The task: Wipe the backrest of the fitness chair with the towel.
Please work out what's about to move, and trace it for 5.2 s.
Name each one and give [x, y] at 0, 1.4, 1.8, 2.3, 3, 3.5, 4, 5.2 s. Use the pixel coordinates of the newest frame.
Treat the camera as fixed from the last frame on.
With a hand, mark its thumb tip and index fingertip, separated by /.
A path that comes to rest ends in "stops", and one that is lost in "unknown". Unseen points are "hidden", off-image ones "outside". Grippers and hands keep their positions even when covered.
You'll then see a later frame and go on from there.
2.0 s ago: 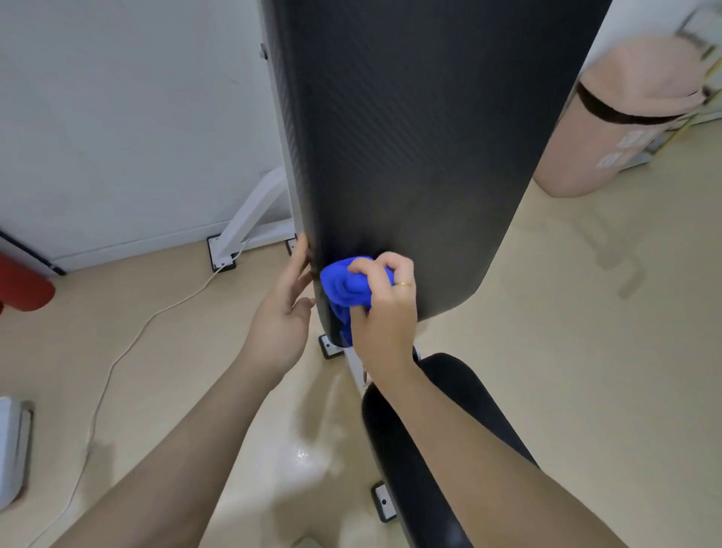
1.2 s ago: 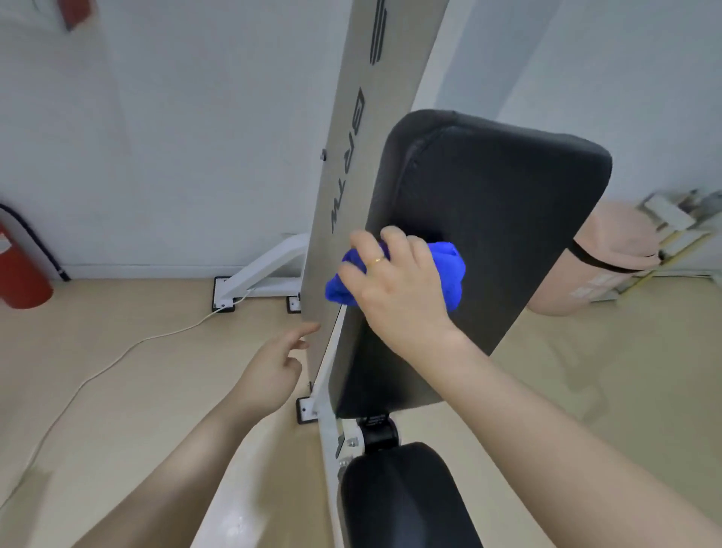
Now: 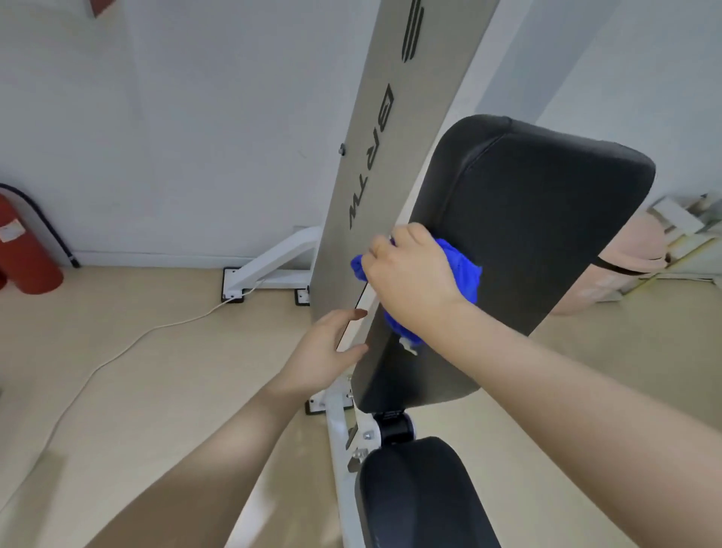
blue towel: [434, 280] [419, 337] [391, 384] [402, 374] [393, 387] [411, 329] [425, 351] [390, 384]
left hand: [366, 343]/[365, 308] [348, 318]/[398, 278] [344, 338]/[391, 290] [328, 302]/[368, 272] [313, 327]/[342, 302] [328, 318]/[356, 289] [357, 344]/[388, 312] [378, 361]/[385, 353]
right hand: [401, 282]/[394, 287] [355, 337]/[348, 322] [355, 406]/[359, 403] [356, 376]/[358, 378] [351, 393]/[348, 386] [374, 316]/[371, 323] [380, 343]/[373, 352] [421, 384]/[414, 380]

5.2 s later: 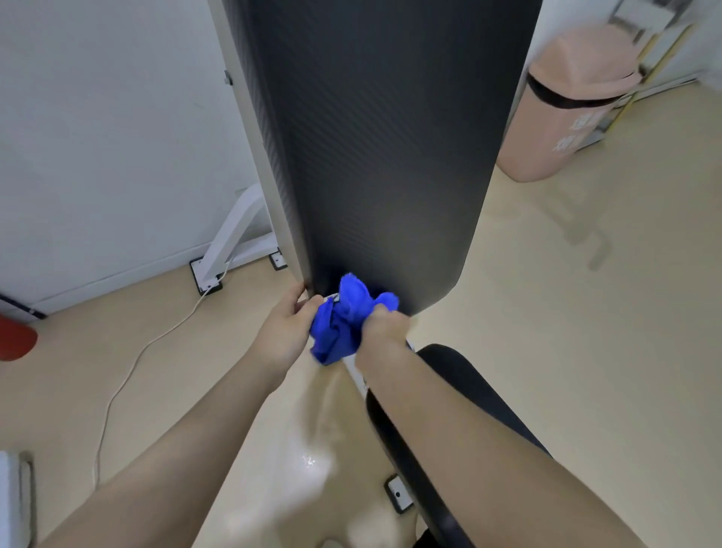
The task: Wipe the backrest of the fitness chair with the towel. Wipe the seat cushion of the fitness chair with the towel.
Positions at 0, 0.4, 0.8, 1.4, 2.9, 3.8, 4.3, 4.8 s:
blue towel: [347, 316] [376, 278] [400, 126] outside [487, 253] [476, 461] [424, 390] [415, 388]
left hand: [318, 299]/[328, 287] [316, 267]/[299, 211] [316, 235]/[292, 172] [295, 7]/outside [351, 174]/[396, 32] [445, 418]/[438, 378] [418, 426]/[392, 401] [443, 384]/[422, 359]
right hand: [381, 304]/[370, 303] [377, 284]/[403, 246] [405, 143]/[413, 81] outside [495, 222]/[467, 214] [528, 368]/[502, 348] [400, 421]/[379, 393] [436, 371]/[418, 346]

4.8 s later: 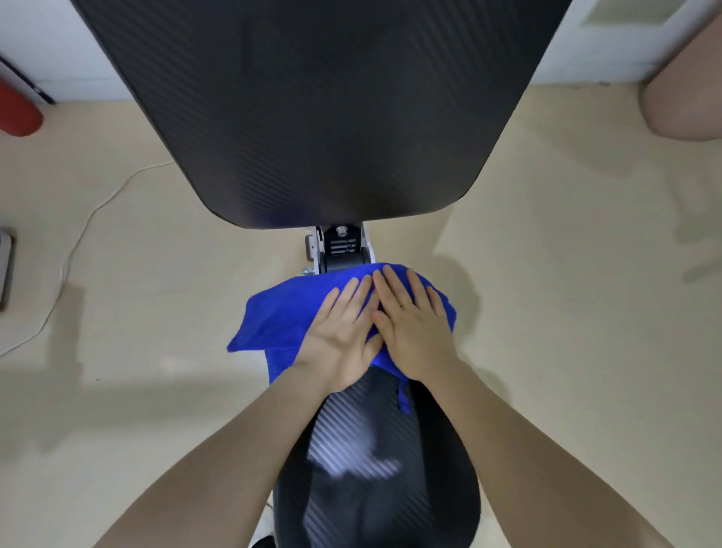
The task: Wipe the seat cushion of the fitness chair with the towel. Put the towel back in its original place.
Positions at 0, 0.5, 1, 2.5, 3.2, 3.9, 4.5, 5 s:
blue towel: [344, 320] [357, 381] [357, 515] hidden hidden hidden hidden hidden
left hand: [381, 331]/[374, 289] [352, 398]/[340, 334] outside/[332, 487] unknown
right hand: [376, 311]/[378, 271] [385, 396]/[391, 362] outside/[370, 510] unknown

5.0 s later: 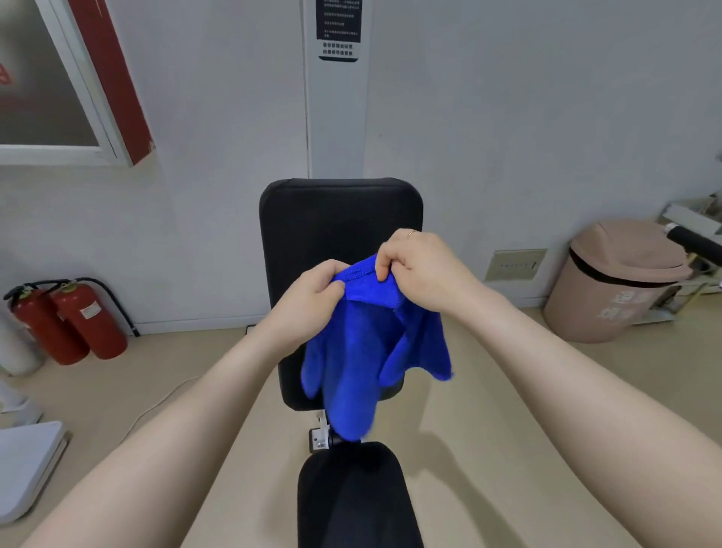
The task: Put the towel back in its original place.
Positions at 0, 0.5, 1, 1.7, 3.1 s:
blue towel: [367, 339] [300, 366] [154, 372] outside outside
left hand: [338, 281]/[363, 280] [276, 330]/[282, 308] [80, 356]/[86, 377] outside outside
right hand: [396, 259]/[378, 276] [322, 295]/[331, 313] [211, 291]/[189, 282] outside outside

